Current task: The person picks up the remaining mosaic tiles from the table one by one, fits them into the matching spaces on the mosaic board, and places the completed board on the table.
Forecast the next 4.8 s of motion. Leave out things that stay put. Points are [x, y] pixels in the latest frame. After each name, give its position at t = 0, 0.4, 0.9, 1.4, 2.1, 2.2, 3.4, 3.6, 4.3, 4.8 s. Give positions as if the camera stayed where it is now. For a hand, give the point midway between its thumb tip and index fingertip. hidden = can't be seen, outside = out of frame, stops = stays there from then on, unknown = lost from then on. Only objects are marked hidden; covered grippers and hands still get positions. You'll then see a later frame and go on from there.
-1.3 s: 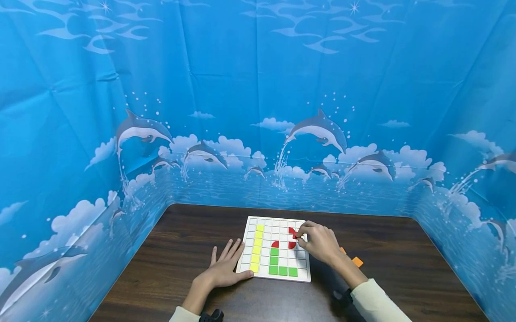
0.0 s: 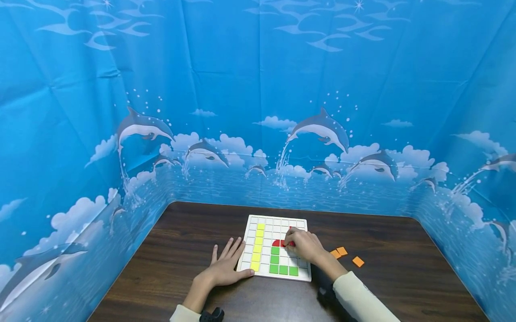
right hand: [279, 248] [279, 249] [280, 249] [284, 251] [310, 248] [315, 248] [337, 255] [338, 256] [337, 255] [332, 251]

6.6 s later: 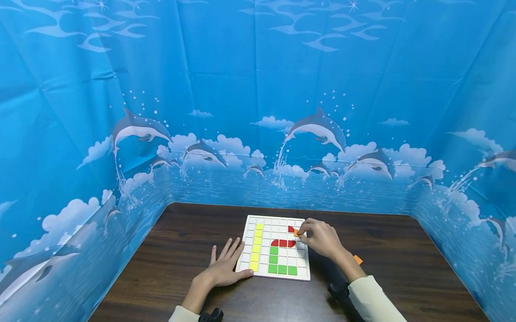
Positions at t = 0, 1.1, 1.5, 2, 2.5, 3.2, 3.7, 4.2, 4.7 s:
orange square tile: [297, 233] [281, 229] [277, 227] stops
right hand: [293, 238] [276, 231] [273, 230] [270, 231] [269, 232] [271, 233] [281, 231] [296, 235] [311, 239]

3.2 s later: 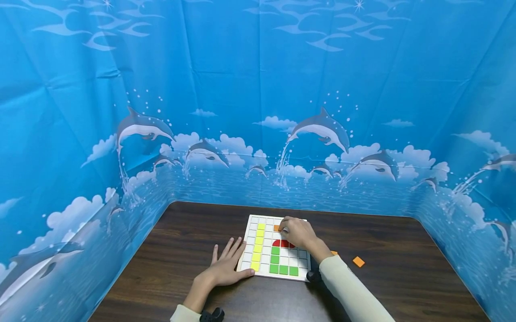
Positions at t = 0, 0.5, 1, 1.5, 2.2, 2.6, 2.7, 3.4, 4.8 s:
right hand: [273, 233] [282, 231] [298, 236] [313, 240] [325, 253] [328, 261] [328, 261] [327, 261] [324, 255]

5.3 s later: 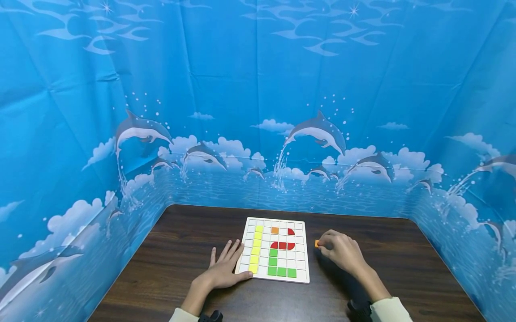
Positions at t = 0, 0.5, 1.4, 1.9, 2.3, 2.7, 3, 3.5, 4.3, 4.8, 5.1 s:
orange square tile: [318, 243] [309, 237] [295, 233] [289, 231] [286, 229] [283, 228] stops
right hand: [313, 249] [305, 242] [290, 236] [284, 234] [280, 233] [277, 232] [275, 232] [276, 234] [277, 235] [279, 234] [284, 236]

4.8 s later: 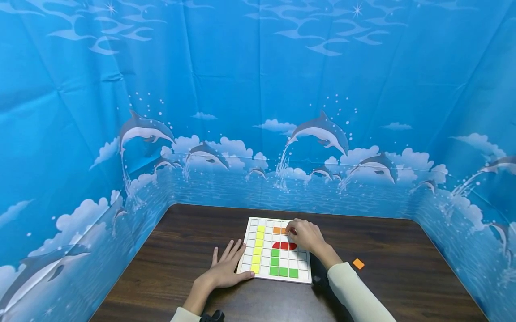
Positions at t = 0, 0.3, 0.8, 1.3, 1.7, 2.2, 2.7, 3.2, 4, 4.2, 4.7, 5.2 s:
orange square tile: [359, 264] [359, 264] [359, 264] [359, 264] [359, 264] [359, 264] [357, 264] [357, 263] [357, 262] [355, 262] [347, 258] [336, 250]
right hand: [282, 234] [286, 235] [299, 239] [320, 243] [337, 247] [350, 258] [350, 266] [351, 269] [351, 267] [349, 266] [342, 262] [331, 254]

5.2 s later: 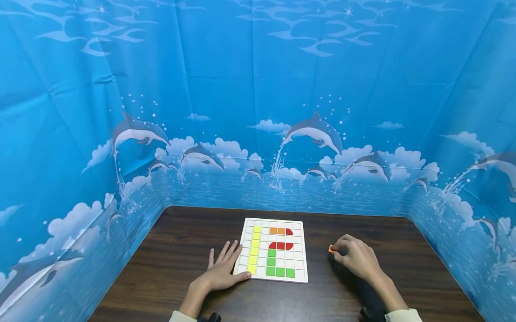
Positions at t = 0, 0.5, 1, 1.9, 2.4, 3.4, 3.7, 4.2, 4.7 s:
orange square tile: [331, 249] [323, 243] [314, 239] [302, 238] [293, 240] [289, 238] stops
right hand: [327, 253] [318, 248] [310, 244] [296, 242] [287, 242] [283, 242] [283, 242] [284, 244] [296, 244]

